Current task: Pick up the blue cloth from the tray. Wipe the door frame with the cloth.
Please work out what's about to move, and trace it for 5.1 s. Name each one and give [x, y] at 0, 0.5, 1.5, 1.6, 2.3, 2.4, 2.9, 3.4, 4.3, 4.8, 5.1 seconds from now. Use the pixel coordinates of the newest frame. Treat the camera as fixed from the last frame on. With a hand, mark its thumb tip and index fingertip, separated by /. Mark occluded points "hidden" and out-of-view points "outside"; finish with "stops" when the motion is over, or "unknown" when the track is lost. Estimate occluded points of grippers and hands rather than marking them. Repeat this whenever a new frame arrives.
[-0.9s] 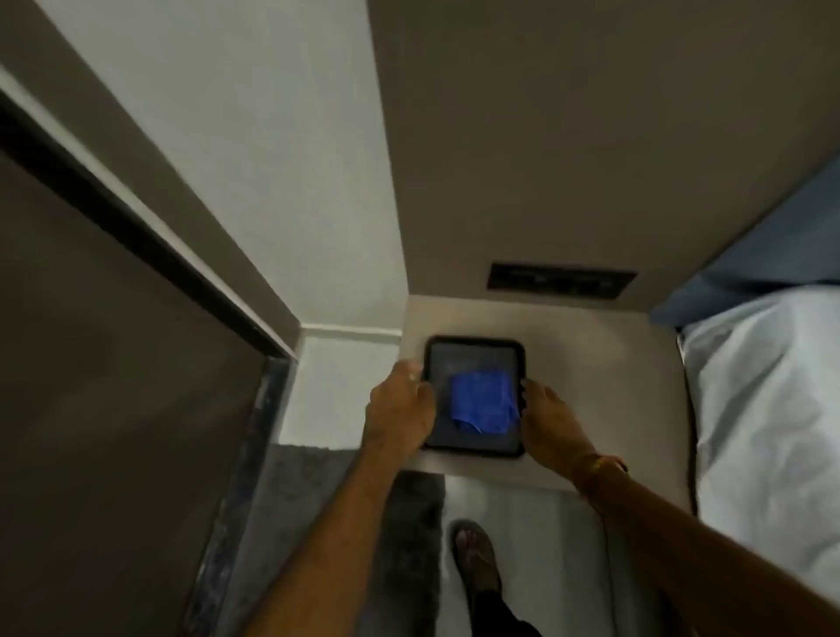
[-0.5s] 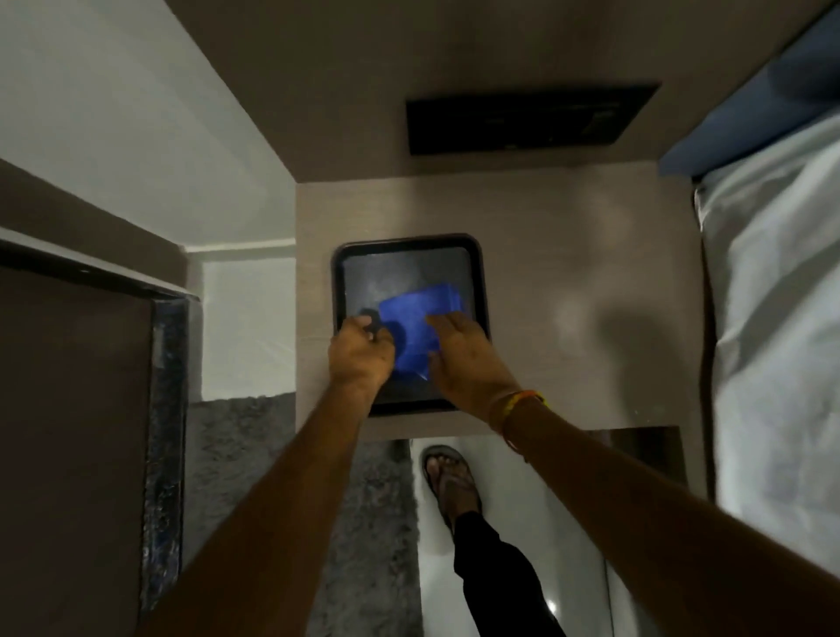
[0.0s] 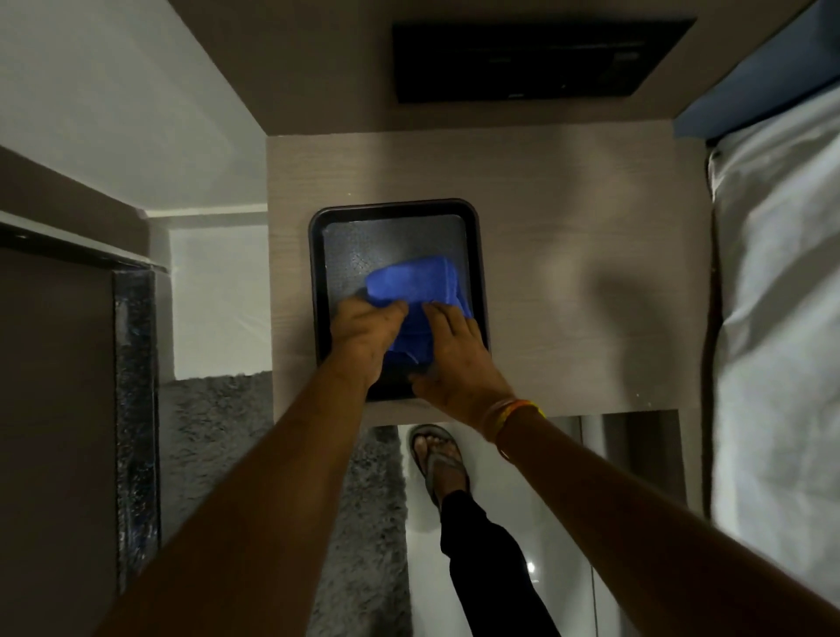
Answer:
folded blue cloth: [417, 307] [227, 304] hidden hidden hidden hidden hidden hidden hidden hidden hidden
left hand: [404, 300]/[393, 299] [164, 288]/[178, 293] unknown
right hand: [412, 374]/[428, 297] [242, 352]/[224, 251] unknown

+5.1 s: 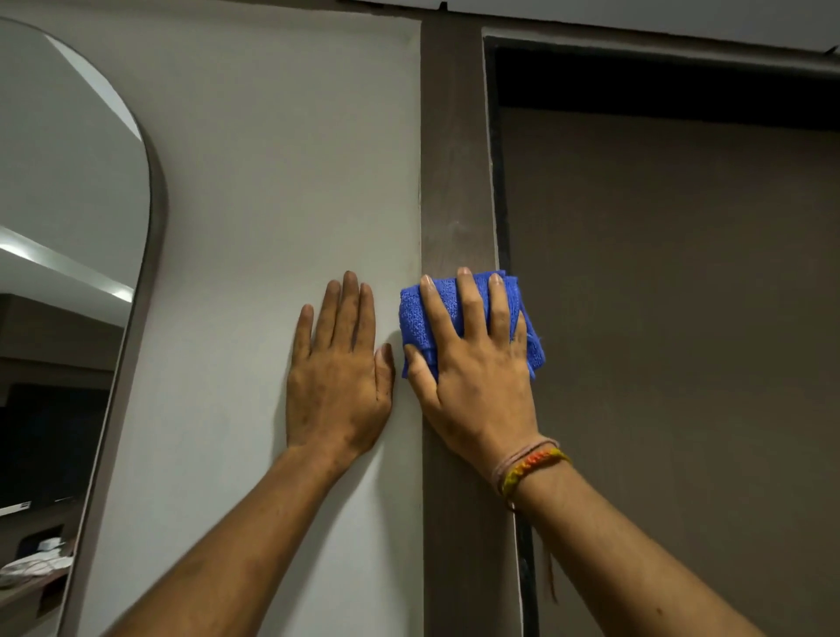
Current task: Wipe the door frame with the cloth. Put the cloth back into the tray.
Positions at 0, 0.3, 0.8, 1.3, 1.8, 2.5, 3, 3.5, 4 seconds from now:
folded blue cloth: [469, 326] [466, 249] [469, 313] [469, 400] [467, 366] [715, 621] hidden hidden hidden
left hand: [387, 342]/[362, 279] [384, 342]/[361, 281] [384, 344]/[362, 284] [384, 346]/[360, 285] [384, 354]/[362, 295] outside/[753, 636] unknown
right hand: [404, 347]/[430, 274] [405, 256]/[428, 194] [401, 332]/[427, 259] [403, 436]/[426, 356] [398, 401]/[423, 319] outside/[734, 530] unknown

